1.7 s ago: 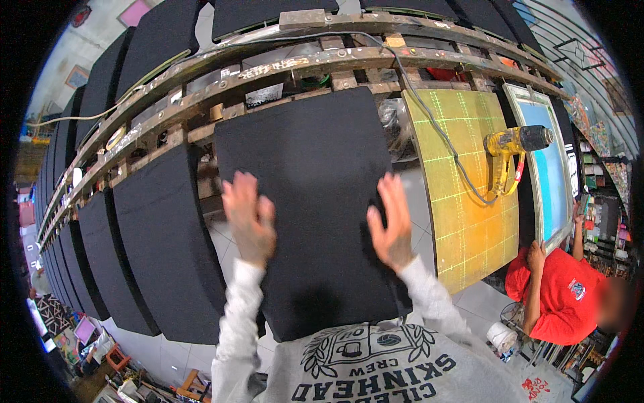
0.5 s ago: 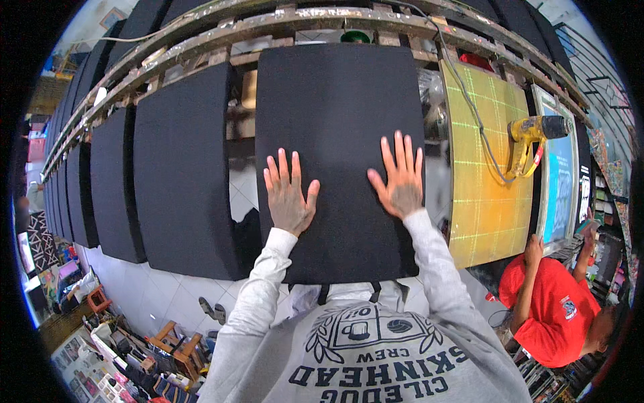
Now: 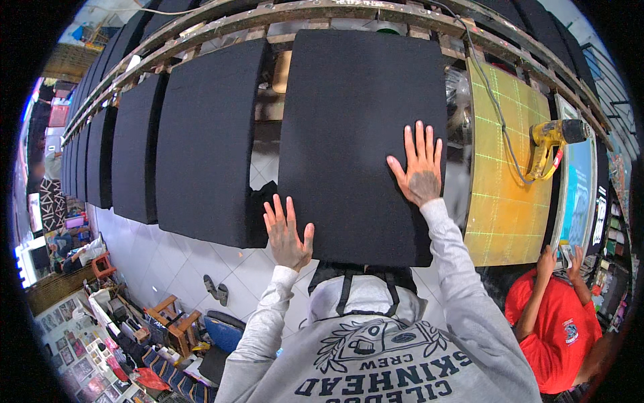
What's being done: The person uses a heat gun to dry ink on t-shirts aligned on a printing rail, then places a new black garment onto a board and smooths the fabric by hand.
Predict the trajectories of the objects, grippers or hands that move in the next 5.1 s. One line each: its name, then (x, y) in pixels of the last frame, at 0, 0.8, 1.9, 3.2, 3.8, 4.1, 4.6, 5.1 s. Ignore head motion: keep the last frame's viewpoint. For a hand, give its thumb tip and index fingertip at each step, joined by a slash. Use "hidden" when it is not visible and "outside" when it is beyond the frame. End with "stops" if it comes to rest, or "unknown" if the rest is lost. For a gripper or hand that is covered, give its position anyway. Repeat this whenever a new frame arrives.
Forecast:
left hand: (311, 225)/(290, 200) (297, 250)/(271, 214) (268, 207)/(262, 164) (312, 207)/(310, 164) (245, 243)/(241, 211) (193, 270)/(179, 246) (184, 207)/(170, 198) (183, 206)/(171, 198)
right hand: (393, 159)/(410, 129) (295, 172)/(306, 139) (274, 212)/(286, 188) (406, 156)/(435, 142) (293, 142)/(304, 109) (276, 207)/(282, 169) (211, 204)/(215, 169) (202, 216)/(197, 187)

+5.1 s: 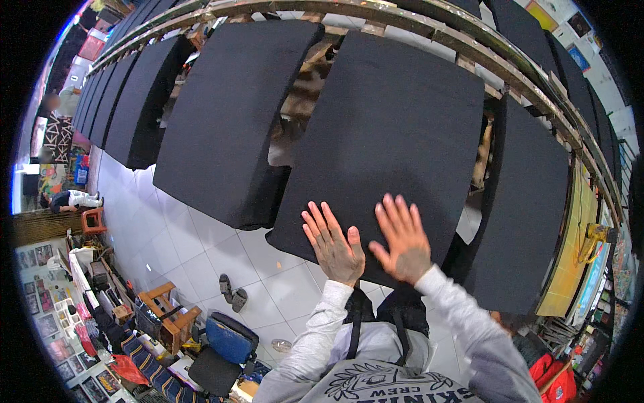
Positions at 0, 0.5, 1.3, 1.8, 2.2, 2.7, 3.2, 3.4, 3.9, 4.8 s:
left hand: (353, 226)/(324, 205) (313, 267)/(284, 233) (313, 226)/(283, 193) (356, 185)/(335, 154) (355, 184)/(335, 153) (344, 182)/(325, 152) (356, 176)/(337, 149) (483, 227)/(481, 196) (514, 239)/(519, 215) (517, 242)/(521, 217)
right hand: (374, 246)/(382, 206) (317, 217)/(311, 177) (302, 236)/(307, 200) (408, 192)/(439, 166) (475, 271)/(500, 258) (475, 264)/(500, 250) (513, 249)/(532, 241) (509, 280)/(527, 265) (523, 284)/(539, 268) (525, 266)/(542, 247)

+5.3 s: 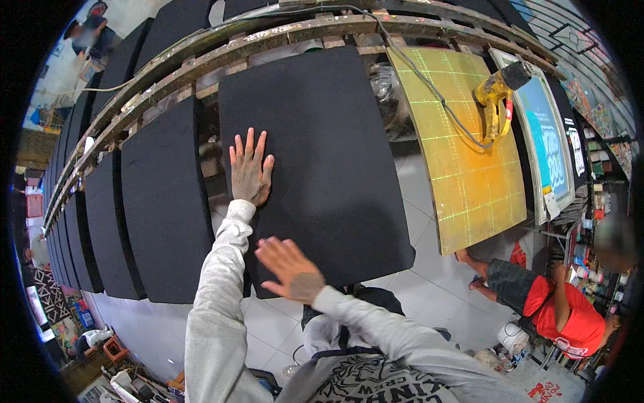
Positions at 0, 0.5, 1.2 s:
yellow and black heat gun: (494, 93) (494, 93) (476, 114)
right hand: (268, 284)/(264, 249) (478, 130)/(508, 127) (473, 121)/(467, 122)

